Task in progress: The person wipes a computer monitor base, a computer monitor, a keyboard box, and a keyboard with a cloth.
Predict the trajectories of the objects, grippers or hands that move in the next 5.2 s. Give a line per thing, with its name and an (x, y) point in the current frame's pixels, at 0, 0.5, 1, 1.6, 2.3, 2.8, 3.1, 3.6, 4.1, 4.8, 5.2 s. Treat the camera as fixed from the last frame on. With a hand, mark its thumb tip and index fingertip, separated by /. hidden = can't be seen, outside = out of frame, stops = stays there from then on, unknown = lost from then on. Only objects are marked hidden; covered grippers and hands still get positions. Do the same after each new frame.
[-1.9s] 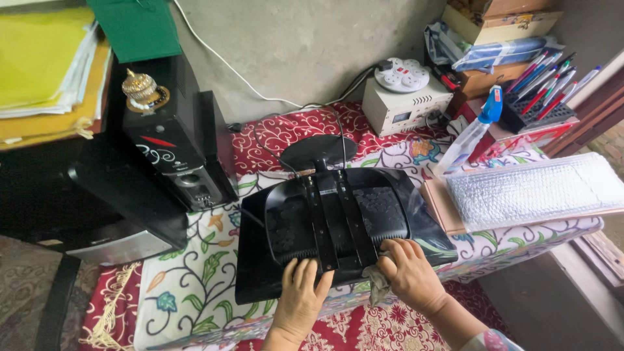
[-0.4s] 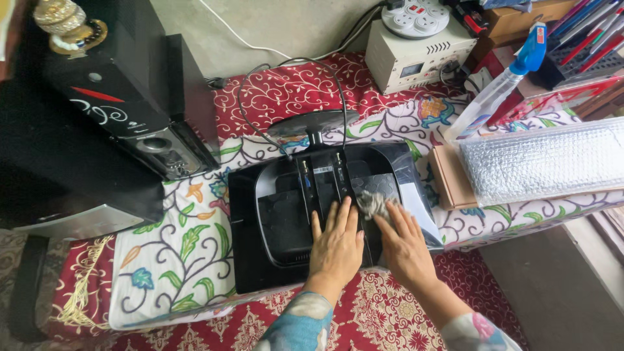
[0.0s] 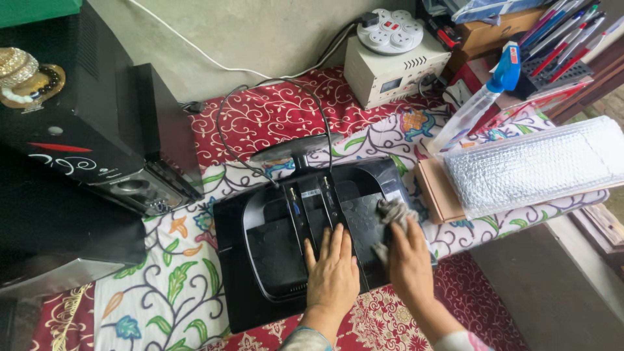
grey cleaning cloth: (392, 214) (406, 188) (351, 163) (369, 183) (392, 193) (392, 187) (372, 214) (248, 223) (222, 226) (227, 242) (262, 227)
left hand: (355, 259)/(344, 231) (359, 259)/(347, 231) (358, 257)/(346, 229) (357, 257)/(347, 231) (359, 260)/(349, 234) (354, 267)/(343, 238) (316, 283)/(306, 255) (226, 285)/(218, 263) (206, 288)/(197, 266) (210, 293)/(205, 270) (214, 294)/(210, 269)
right hand: (394, 244)/(395, 223) (407, 202)/(409, 185) (361, 172)/(349, 156) (378, 204)/(373, 186) (397, 216)/(396, 196) (391, 205)/(388, 188) (373, 234)/(366, 220) (246, 261)/(246, 231) (212, 263)/(205, 242) (213, 286)/(217, 267) (261, 258)/(263, 232)

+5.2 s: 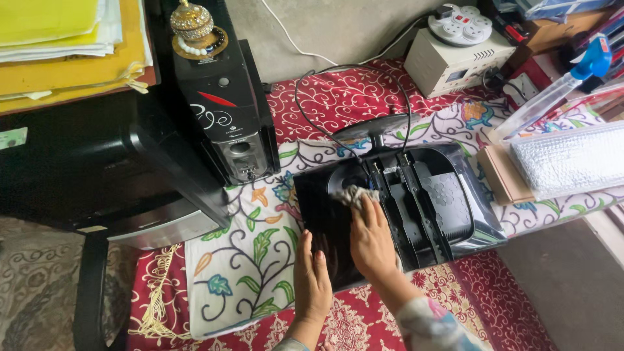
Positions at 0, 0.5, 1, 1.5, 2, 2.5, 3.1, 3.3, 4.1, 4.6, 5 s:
grey cleaning cloth: (356, 197) (349, 219) (332, 166) (360, 238) (377, 182) (404, 240) (406, 157) (352, 130) (387, 129) (374, 118) (375, 117)
left hand: (318, 253)/(308, 233) (326, 251)/(314, 230) (322, 250)/(309, 228) (330, 245)/(318, 223) (381, 259)/(364, 229) (380, 262)/(367, 224) (382, 233)/(366, 205) (372, 198)/(356, 172) (356, 174)/(343, 150) (356, 174)/(343, 148) (378, 162)/(365, 134)
right hand: (355, 225)/(357, 202) (354, 250)/(345, 224) (332, 187)/(327, 171) (324, 264)/(315, 241) (385, 204)/(365, 187) (416, 245)/(396, 241) (420, 178)/(396, 157) (363, 157)/(347, 136) (397, 129)/(398, 109) (378, 145)/(378, 119) (382, 136)/(379, 113)

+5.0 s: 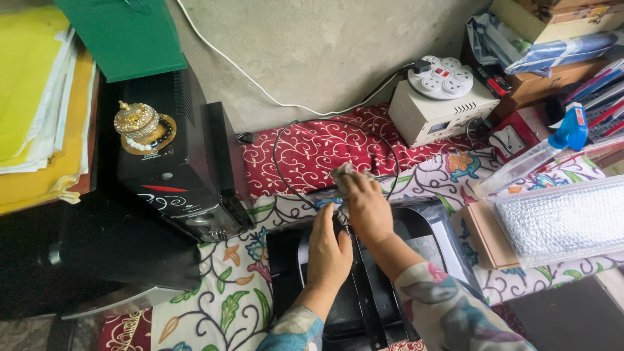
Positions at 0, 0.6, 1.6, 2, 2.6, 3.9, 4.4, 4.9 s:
grey cleaning cloth: (344, 178) (358, 188) (340, 181) (429, 210) (442, 219) (458, 278) (393, 248) (395, 243)
left hand: (343, 232)/(329, 203) (342, 238)/(327, 207) (364, 245)/(346, 215) (401, 260)/(384, 233) (402, 263)/(386, 240) (382, 297)/(370, 269) (365, 304)/(353, 274) (365, 301)/(354, 272)
right hand: (352, 198)/(348, 175) (368, 191)/(365, 170) (352, 205)/(340, 179) (439, 217)/(459, 192) (453, 228)/(446, 217) (460, 298)/(463, 282) (408, 276)/(398, 257) (409, 264)/(403, 247)

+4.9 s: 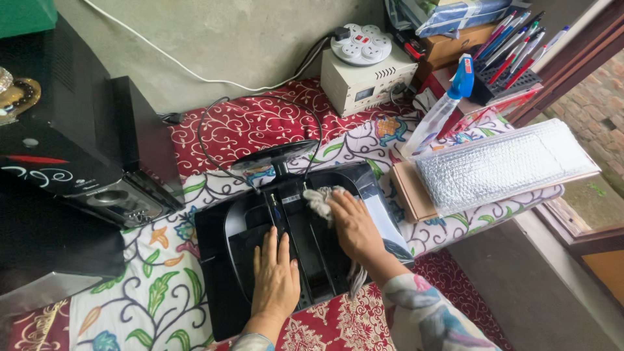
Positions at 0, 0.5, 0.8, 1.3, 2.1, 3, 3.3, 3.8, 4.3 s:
grey cleaning cloth: (322, 201) (347, 244) (406, 231) (396, 225) (366, 177) (371, 217) (318, 202) (339, 259) (273, 214)
left hand: (295, 259)/(283, 234) (296, 260)/(285, 234) (295, 261)/(284, 235) (295, 260)/(285, 234) (299, 258)/(286, 232) (294, 257)/(283, 232) (297, 267)/(281, 235) (294, 268)/(280, 234) (294, 282)/(266, 249)
right hand: (337, 220)/(329, 204) (359, 269)/(365, 249) (400, 261)/(403, 239) (398, 252)/(398, 229) (369, 195)/(366, 177) (378, 239)/(378, 222) (333, 212)/(324, 198) (352, 293)/(339, 271) (286, 225)/(268, 216)

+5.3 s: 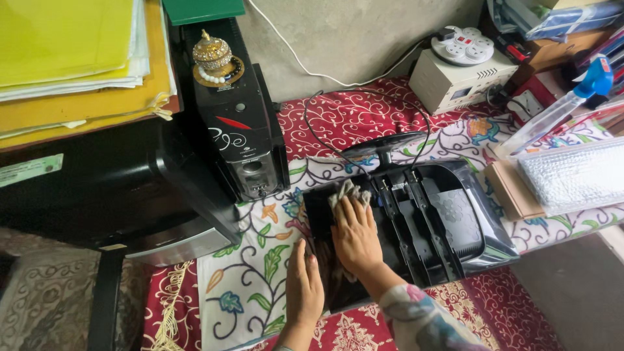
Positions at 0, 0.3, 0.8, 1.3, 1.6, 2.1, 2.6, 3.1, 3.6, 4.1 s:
grey cleaning cloth: (349, 197) (333, 201) (319, 192) (341, 261) (383, 270) (475, 281) (437, 295) (472, 240) (468, 218) (473, 195)
left hand: (312, 258)/(302, 241) (312, 259)/(304, 241) (308, 269)/(299, 249) (321, 268)/(314, 250) (356, 274)/(349, 253) (398, 302)/(394, 275) (403, 307)/(396, 278) (390, 282)/(383, 259) (393, 255)/(379, 231) (398, 251)/(378, 221)
right hand: (334, 229)/(338, 203) (323, 237)/(320, 213) (309, 223)/(301, 207) (335, 307)/(328, 277) (379, 312)/(374, 280) (458, 305)/(456, 281) (432, 324)/(429, 295) (477, 267)/(462, 247) (476, 240)/(471, 223) (473, 211)/(469, 196)

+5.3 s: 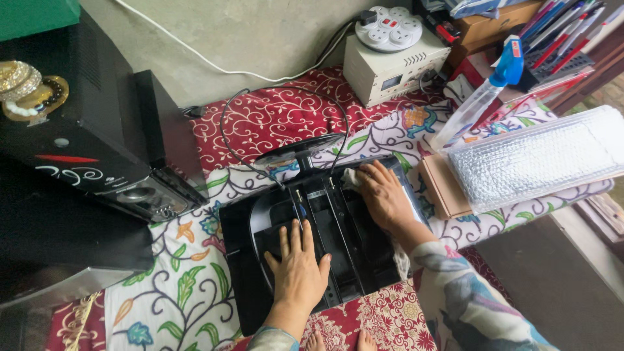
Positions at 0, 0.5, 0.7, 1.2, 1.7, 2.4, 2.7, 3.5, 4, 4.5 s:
grey cleaning cloth: (355, 179) (384, 194) (375, 196) (391, 198) (387, 205) (394, 200) (363, 202) (365, 243) (372, 245) (368, 253)
left hand: (327, 256)/(303, 221) (330, 253)/(306, 221) (330, 255)/(307, 222) (331, 252)/(307, 220) (333, 254)/(308, 222) (332, 258)/(306, 224) (330, 259)/(305, 225) (332, 305)/(311, 257) (295, 314)/(316, 281) (293, 325)/(319, 305)
right hand: (362, 189)/(357, 171) (392, 214)/(390, 194) (372, 175)/(368, 159) (401, 220)/(398, 198) (402, 228)/(390, 209) (401, 229)/(396, 209) (376, 222)/(372, 204) (377, 274)/(368, 251) (387, 285)/(374, 252) (384, 292)/(367, 262)

